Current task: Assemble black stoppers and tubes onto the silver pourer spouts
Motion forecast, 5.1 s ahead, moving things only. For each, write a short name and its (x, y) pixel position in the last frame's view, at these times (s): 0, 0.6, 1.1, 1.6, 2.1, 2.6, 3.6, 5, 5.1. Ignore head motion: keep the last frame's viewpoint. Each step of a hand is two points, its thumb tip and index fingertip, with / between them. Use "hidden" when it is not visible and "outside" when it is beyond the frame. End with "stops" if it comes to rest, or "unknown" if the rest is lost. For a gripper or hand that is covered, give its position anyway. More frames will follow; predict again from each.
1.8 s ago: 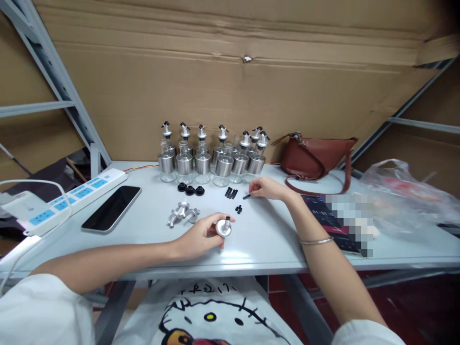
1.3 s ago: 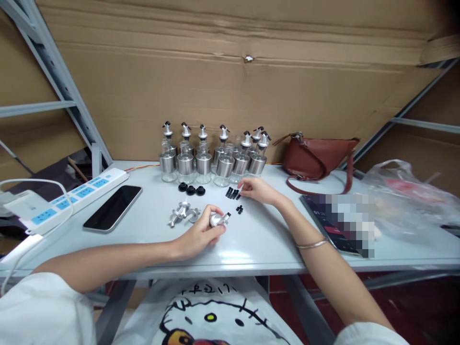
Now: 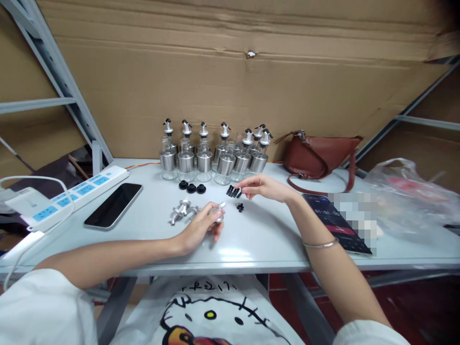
silver pourer spout: (218, 209) (219, 208) (221, 210) (222, 185) (214, 196) (214, 181) (203, 189) (186, 217) (186, 218)
black round stopper: hidden hidden hidden (215, 184) (207, 195) (207, 181) (177, 190) hidden hidden
small black spout tip: (240, 187) (242, 206) stops
left hand: (222, 209)/(221, 217) (222, 209)/(220, 215) (225, 211)/(223, 218) (220, 197)/(215, 185) (208, 197)/(206, 197) (208, 178)/(207, 182) (172, 192)/(178, 188) (167, 235)/(198, 209) (174, 231)/(198, 207)
right hand: (241, 193)/(239, 192) (248, 210)/(248, 206) (240, 203)/(245, 200) (222, 186)/(226, 196) (216, 197)/(216, 208) (219, 187)/(216, 184) (208, 192)/(206, 192) (203, 220)/(197, 216) (203, 221)/(196, 216)

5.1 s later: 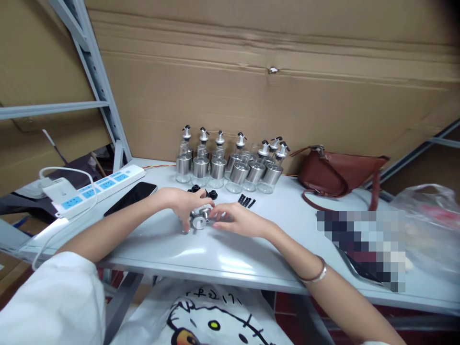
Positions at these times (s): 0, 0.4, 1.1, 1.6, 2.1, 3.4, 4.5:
glass bottle with steel sleeve: (255, 173) (255, 173) (255, 171) (250, 205) (236, 235) (239, 236) (240, 238)
silver pourer spout: (264, 149) (264, 149) (266, 153) (271, 172) (249, 199) (251, 192) (262, 190)
slim black tube piece: (265, 142) (265, 142) (271, 150) (278, 159) (255, 188) (256, 179) (271, 178)
left hand: (186, 234)/(210, 213) (205, 231)/(216, 207) (244, 183)/(240, 166) (253, 261)/(235, 201) (246, 262)/(246, 228) (252, 269)/(251, 224) (254, 273)/(254, 221)
right hand: (215, 227)/(208, 221) (265, 166)/(265, 159) (264, 157)/(260, 150) (266, 177)/(276, 176) (251, 209)/(252, 209) (254, 193)/(248, 184) (270, 192)/(259, 186)

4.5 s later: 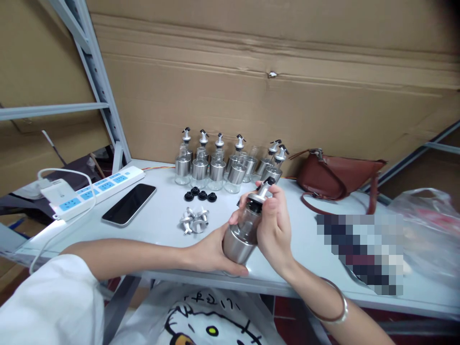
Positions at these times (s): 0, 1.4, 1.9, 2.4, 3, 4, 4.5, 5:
glass bottle with steel sleeve: (239, 241) (254, 177) stops
silver pourer spout: (262, 194) (270, 149) (227, 221) (229, 233) (228, 234) stops
slim black tube piece: (270, 181) (276, 143) (221, 214) (229, 219) stops
left hand: (253, 276)/(253, 224) (243, 254)/(243, 228) (240, 227)/(229, 231) (248, 260)/(237, 238) (249, 253)/(231, 241) (240, 256)/(232, 255) (240, 254)/(232, 250) (243, 258)/(232, 252)
right hand: (269, 195)/(259, 189) (267, 149)/(274, 142) (217, 232)/(230, 221) (231, 252)/(226, 221) (233, 245)/(229, 218) (235, 232)/(226, 223) (234, 238)/(219, 218) (233, 233)/(223, 222)

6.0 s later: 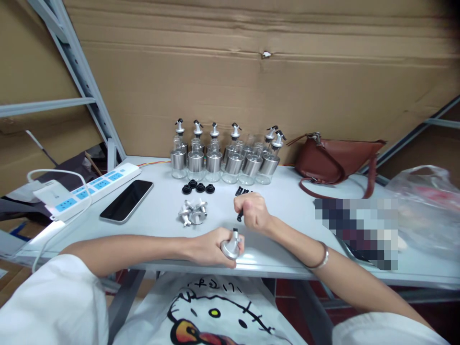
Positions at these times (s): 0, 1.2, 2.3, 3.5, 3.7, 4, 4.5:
silver pourer spout: (231, 246) (231, 232) (233, 216) (225, 205) (225, 205) (227, 206) (229, 209)
black round stopper: hidden hidden (233, 228) (226, 216) (225, 216) (227, 218) (230, 220)
slim black tube piece: (240, 216) (262, 197) (249, 195) hidden hidden hidden hidden
small black spout tip: (236, 230) (229, 217) (240, 210) (238, 188) (238, 185) (247, 193) (254, 207)
left hand: (235, 267)/(233, 256) (249, 251)/(232, 230) (237, 214)/(239, 227) (223, 205)/(229, 216) (224, 205)/(227, 215) (228, 207)/(230, 216) (229, 210)/(232, 219)
right hand: (245, 207)/(241, 220) (262, 203)/(269, 204) (247, 197)/(250, 202) (227, 193)/(238, 208) (235, 185)/(239, 191) (248, 197)/(247, 195) (257, 211)/(256, 206)

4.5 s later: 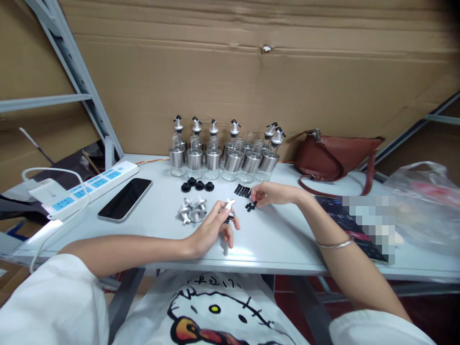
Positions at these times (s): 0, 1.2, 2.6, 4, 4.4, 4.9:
silver pourer spout: (229, 206) (231, 210) (233, 199) (238, 196) (263, 170) (253, 169)
black round stopper: (229, 218) (233, 219) (226, 198) (228, 196) (190, 151) (188, 176)
left hand: (229, 207)/(231, 216) (235, 210)/(232, 220) (226, 201)/(220, 199) (222, 192)/(212, 201) (190, 144)/(179, 160) (185, 177)/(180, 177)
right hand: (256, 208)/(255, 203) (255, 213)/(245, 206) (232, 198)/(236, 213) (234, 199)/(233, 197) (267, 179)/(258, 174) (258, 174)/(252, 165)

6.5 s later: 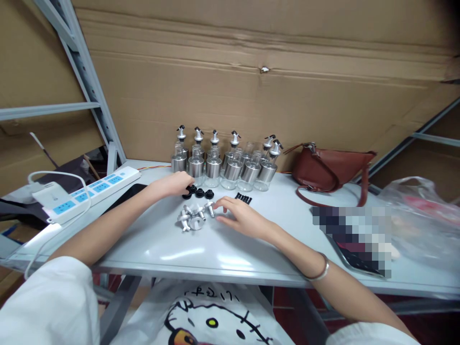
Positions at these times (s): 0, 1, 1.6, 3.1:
steel-sleeved glass bottle with pourer: (267, 172) (273, 169) (230, 228) (245, 243)
left hand: (186, 190)/(187, 192) (237, 281)/(257, 275) (239, 259)/(238, 211) (244, 275)/(242, 220)
right hand: (218, 219)/(214, 213) (288, 146)/(291, 148) (240, 206)/(230, 200) (278, 174)/(255, 183)

